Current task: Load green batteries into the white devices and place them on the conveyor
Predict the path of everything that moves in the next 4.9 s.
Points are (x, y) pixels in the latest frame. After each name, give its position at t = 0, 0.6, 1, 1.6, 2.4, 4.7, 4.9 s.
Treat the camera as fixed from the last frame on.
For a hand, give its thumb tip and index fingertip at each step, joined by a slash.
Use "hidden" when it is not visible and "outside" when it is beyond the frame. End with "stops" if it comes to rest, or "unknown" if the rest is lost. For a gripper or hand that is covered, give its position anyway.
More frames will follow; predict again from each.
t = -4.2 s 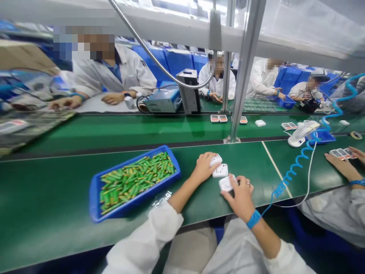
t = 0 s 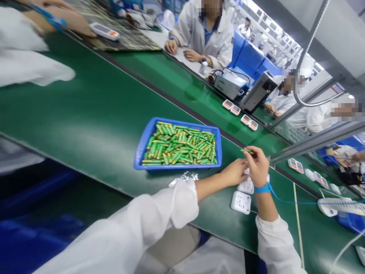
green battery: (248, 151) (251, 170) (255, 173) (253, 174) (252, 171) hidden (252, 172)
green battery: hidden hidden hidden hidden hidden (246, 161) (257, 181)
right hand: (245, 153)/(245, 150) (253, 176)/(248, 173) (256, 176)/(252, 170) (256, 177)/(252, 173) (256, 172)/(251, 167) (247, 164)/(242, 157) (259, 183)/(255, 177)

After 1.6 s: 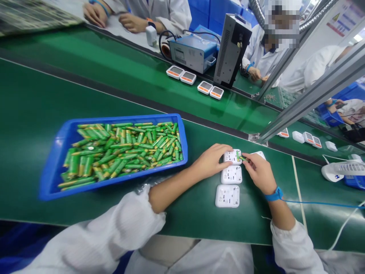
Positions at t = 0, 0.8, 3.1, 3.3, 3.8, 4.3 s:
green battery: hidden hidden (221, 148) (245, 166) (240, 172) (239, 175)
left hand: (231, 163)/(234, 153) (232, 162)/(233, 153) (234, 159)/(236, 152) (234, 163)/(235, 154) (232, 165)/(235, 155) (233, 171)/(236, 155)
right hand: (244, 162)/(240, 157) (244, 156)/(237, 151) (223, 152)/(216, 144) (247, 168)/(243, 161) (245, 179)/(237, 172) (244, 181)/(233, 174)

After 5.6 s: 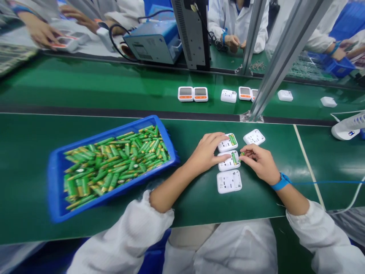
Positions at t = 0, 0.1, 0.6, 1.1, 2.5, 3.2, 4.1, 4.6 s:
white device with orange-trimmed display: (228, 142) (228, 143) (230, 141) (227, 141) (230, 153) (306, 170) (314, 165) (314, 165)
white device with orange-trimmed display: (229, 161) (229, 161) (231, 159) (231, 159) (244, 154) (317, 166) (325, 167) (325, 167)
left hand: (229, 155)/(229, 139) (230, 157)/(229, 137) (236, 164)/(234, 140) (225, 145)/(227, 135) (230, 159)/(230, 151) (293, 173)/(303, 176) unknown
right hand: (239, 157)/(240, 154) (238, 157)/(238, 154) (244, 166)/(231, 155) (229, 166)/(233, 145) (251, 162)/(242, 148) (314, 173)/(316, 162) (280, 181)/(278, 170) (281, 182)/(279, 171)

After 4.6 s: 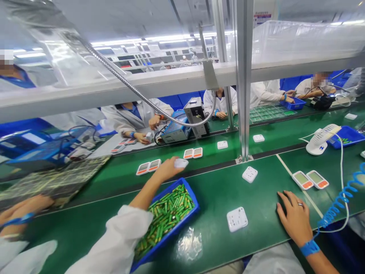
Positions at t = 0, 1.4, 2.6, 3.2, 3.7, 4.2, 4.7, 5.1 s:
white square device: hidden (211, 203) (226, 194) (228, 194) (227, 195) (223, 196) stops
white square device: (222, 145) (219, 149) (238, 188) (231, 186) (220, 184) hidden hidden hidden
white square device: (259, 139) (251, 140) (261, 169) (255, 172) (256, 170) stops
right hand: (280, 202)/(278, 193) (241, 143)/(247, 137) (256, 172)/(252, 165) (249, 175)/(246, 170) (253, 172)/(252, 162) (175, 212)/(169, 205) (173, 209)/(172, 210) (177, 210)/(174, 211)

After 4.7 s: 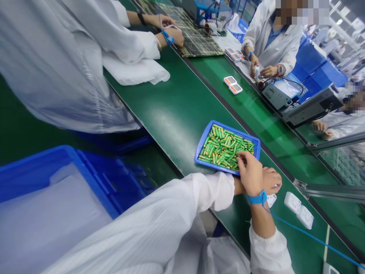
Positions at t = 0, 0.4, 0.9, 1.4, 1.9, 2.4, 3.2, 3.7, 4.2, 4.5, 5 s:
green battery: hidden hidden hidden hidden (274, 175) (280, 185) (279, 177) (278, 177) (279, 178) (281, 186) (280, 188)
right hand: (239, 158)/(235, 156) (238, 161)/(236, 158) (234, 159)/(234, 157) (235, 157)/(232, 155) (277, 177)/(274, 170) (283, 188)/(280, 184) (280, 190)/(278, 187) (275, 191)/(273, 184) (275, 192)/(272, 182) (280, 191)/(280, 182) (282, 189)/(279, 182)

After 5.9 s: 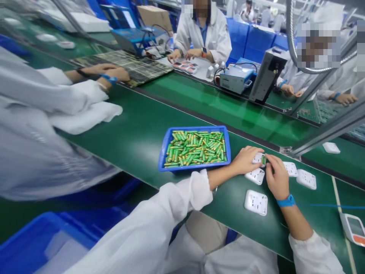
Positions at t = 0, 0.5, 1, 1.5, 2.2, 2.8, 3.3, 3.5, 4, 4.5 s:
white square device: (259, 159) hidden hidden hidden (255, 150) (254, 150) (254, 151) (255, 151) (249, 149) (249, 149)
green battery: hidden hidden hidden (260, 151) (261, 170) (261, 171) (263, 170) hidden hidden hidden
right hand: (268, 166)/(263, 156) (208, 143)/(206, 141) (207, 151)/(204, 150) (257, 156)/(255, 153) (266, 172)/(263, 172) (263, 179)/(258, 175) (267, 177)/(262, 173) (271, 174)/(269, 169) (268, 173)/(262, 166) (265, 175)/(262, 162)

